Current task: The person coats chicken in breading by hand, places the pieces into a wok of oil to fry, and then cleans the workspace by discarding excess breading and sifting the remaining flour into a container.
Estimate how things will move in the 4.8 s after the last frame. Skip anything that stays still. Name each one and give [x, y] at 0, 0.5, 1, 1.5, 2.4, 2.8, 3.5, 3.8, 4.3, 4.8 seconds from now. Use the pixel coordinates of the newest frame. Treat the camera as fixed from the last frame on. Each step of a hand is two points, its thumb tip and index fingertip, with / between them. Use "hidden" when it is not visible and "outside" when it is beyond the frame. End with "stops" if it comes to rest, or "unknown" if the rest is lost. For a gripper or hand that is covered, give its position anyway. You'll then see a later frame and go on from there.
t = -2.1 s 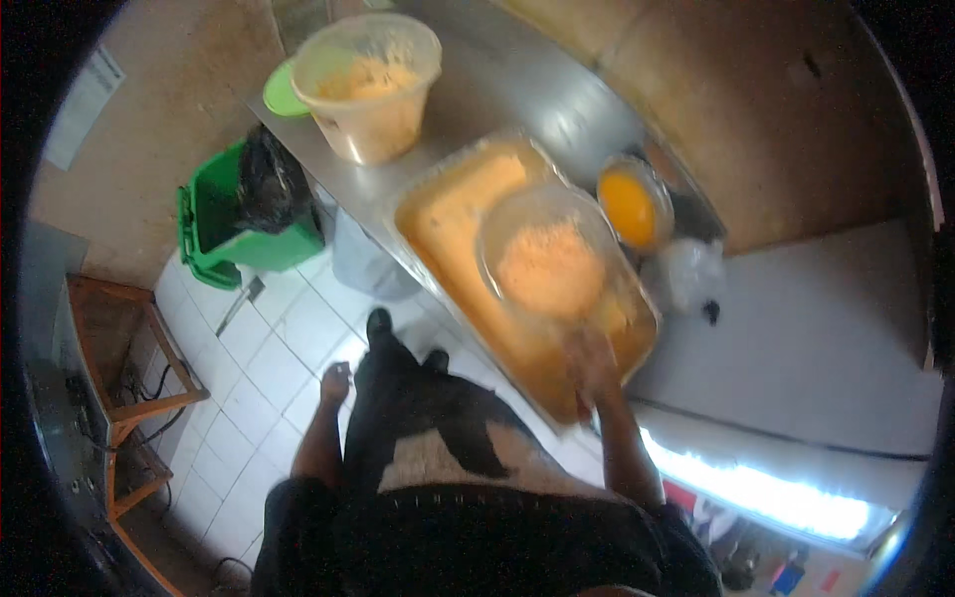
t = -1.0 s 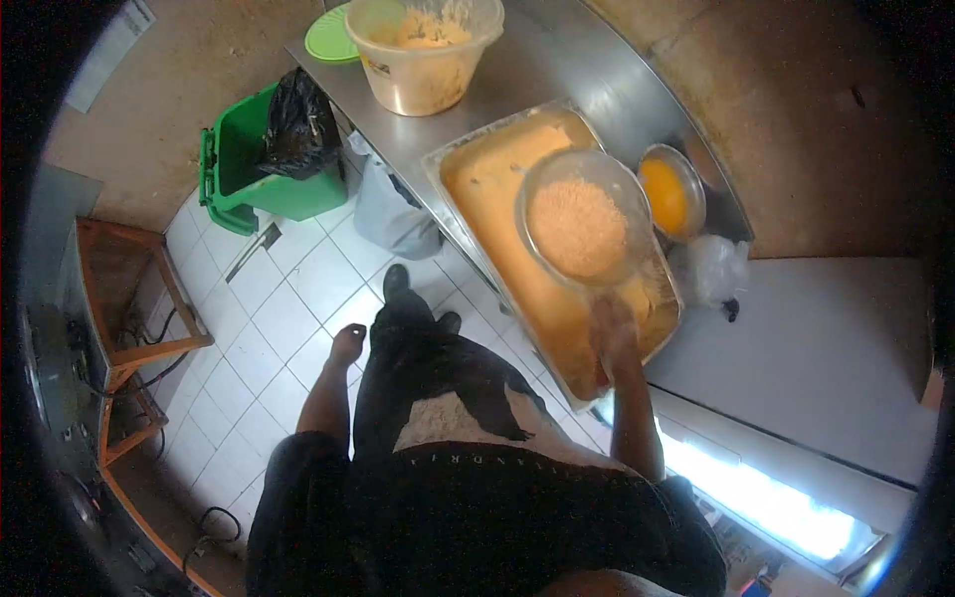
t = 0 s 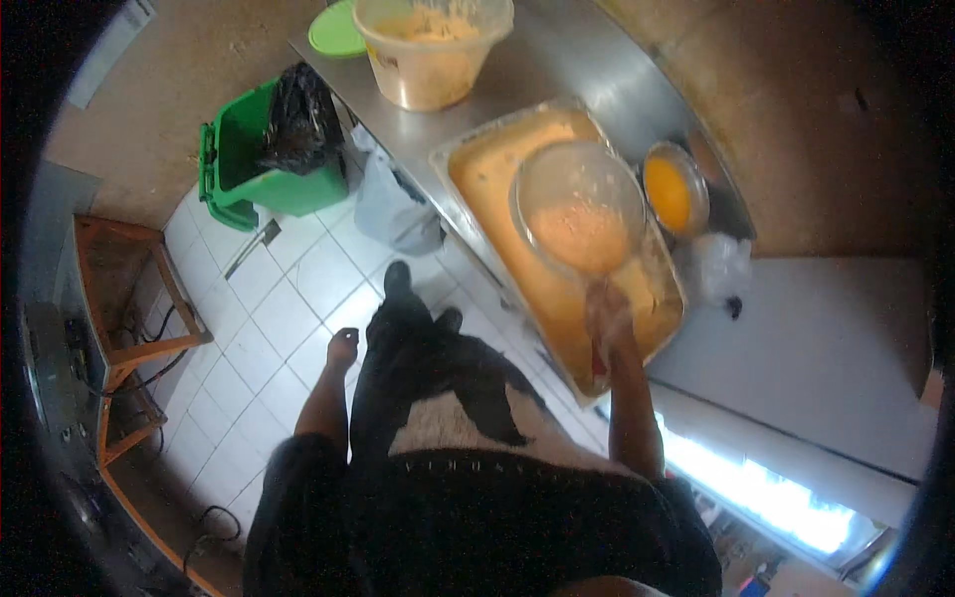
round metal sieve with red handle: [577, 210] [590, 217] [585, 220] [585, 215] [586, 238] [566, 208] [601, 212] [597, 211] [586, 221] [616, 236]
left hand: [356, 332]/[357, 331] [362, 317]/[366, 319] [366, 340]/[366, 339] [368, 334]/[366, 333] [354, 335]/[354, 334] [357, 314]/[358, 314] [360, 309]/[361, 308] [361, 314]/[363, 311] [349, 308]/[352, 306] [343, 310]/[345, 309]
right hand: [609, 297]/[596, 303] [627, 315]/[613, 308] [610, 292]/[602, 289] [594, 274]/[587, 272] [594, 301]/[590, 292] [589, 283]/[582, 279] [632, 303]/[627, 291] [591, 291]/[582, 291] [585, 301]/[578, 297] [581, 316]/[578, 314]

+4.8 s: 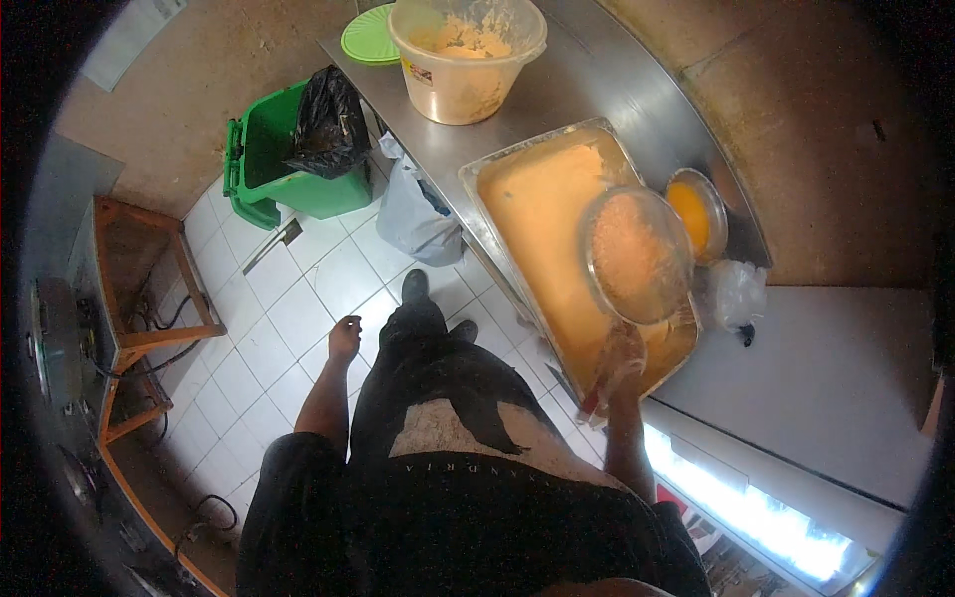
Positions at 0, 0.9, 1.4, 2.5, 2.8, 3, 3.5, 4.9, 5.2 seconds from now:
round metal sieve with red handle: [637, 255] [618, 266] [496, 214] [321, 132] [311, 140] [315, 142] [306, 127] hidden hidden
left hand: [357, 320]/[359, 320] [340, 312]/[344, 311] [305, 256]/[305, 258] [283, 165]/[283, 169] [284, 174]/[284, 179] [280, 174]/[279, 180] [268, 179]/[273, 186] [260, 174]/[264, 180] [243, 198]/[245, 203]
right hand: [601, 335]/[597, 332] [602, 341]/[599, 330] [529, 304]/[518, 301] [326, 173]/[328, 167] [316, 189]/[318, 174] [318, 195]/[320, 175] [312, 183]/[313, 170] unknown

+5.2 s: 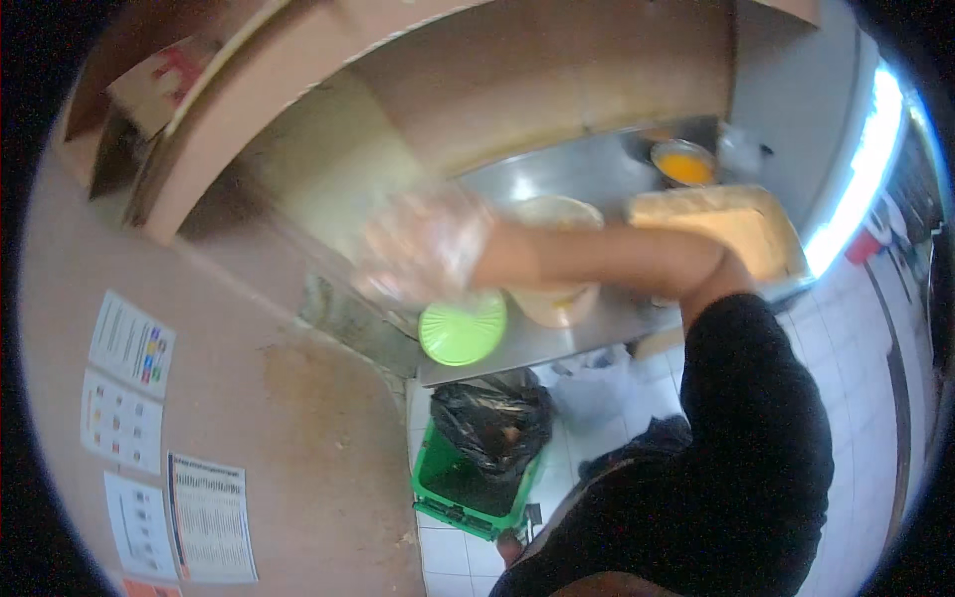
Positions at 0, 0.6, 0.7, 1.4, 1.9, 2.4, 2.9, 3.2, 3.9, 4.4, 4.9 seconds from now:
rectangular metal tray: [719, 239] [784, 233] [798, 232] [859, 225] [857, 211] [802, 289] [814, 274] [816, 259] [835, 276] [848, 281] [853, 282]
translucent plastic tub: [554, 266] [554, 266] [554, 266] [554, 266] [554, 266] [595, 340] [674, 329] [748, 330] stops
left hand: [506, 520]/[510, 520] [635, 278]/[619, 283] [643, 269]/[629, 278] [682, 315]/[672, 319] [693, 310]/[690, 318] [559, 360]/[545, 364] [685, 358]/[680, 357] [704, 354]/[690, 343] [790, 226]/[782, 214] [804, 246]/[802, 234] [802, 245]/[799, 235]
right hand: [399, 261]/[386, 233] [787, 263]/[785, 260] [793, 264]/[790, 261] [832, 223]/[826, 215] [847, 215]/[839, 210] [894, 297]/[892, 278] [904, 315]/[909, 295] [903, 308]/[910, 287] [894, 304]/[903, 287] [794, 312]/[794, 293] [743, 281]/[739, 266]

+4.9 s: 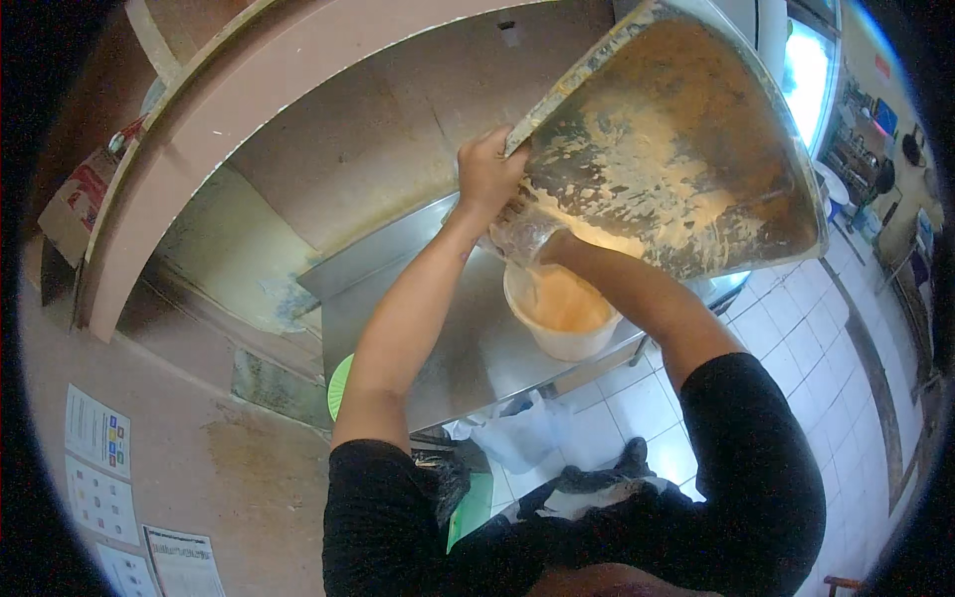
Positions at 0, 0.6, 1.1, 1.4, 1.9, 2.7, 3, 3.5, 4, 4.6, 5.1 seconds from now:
rectangular metal tray: [664, 161] [657, 165] [647, 167] [644, 178] [659, 183] [661, 177] [669, 179] [678, 199] [789, 298] [696, 441] [636, 371]
left hand: [519, 147]/[513, 136] [517, 154]/[508, 147] [515, 162]/[508, 149] [526, 163]/[522, 147] [528, 174]/[520, 163] [536, 163]/[529, 155] [528, 177]/[519, 170] [558, 159]/[551, 149] [852, 228]/[852, 213] [505, 485]/[507, 487] [471, 425]/[474, 425]
right hand: [495, 241]/[486, 224] [549, 278]/[551, 265] [560, 283]/[575, 272] [581, 251]/[586, 230] [559, 262]/[558, 248] [590, 225]/[581, 201] [567, 266]/[567, 253] [746, 285]/[770, 273] [832, 388]/[833, 376] [735, 486]/[728, 485] [625, 369]/[623, 376]

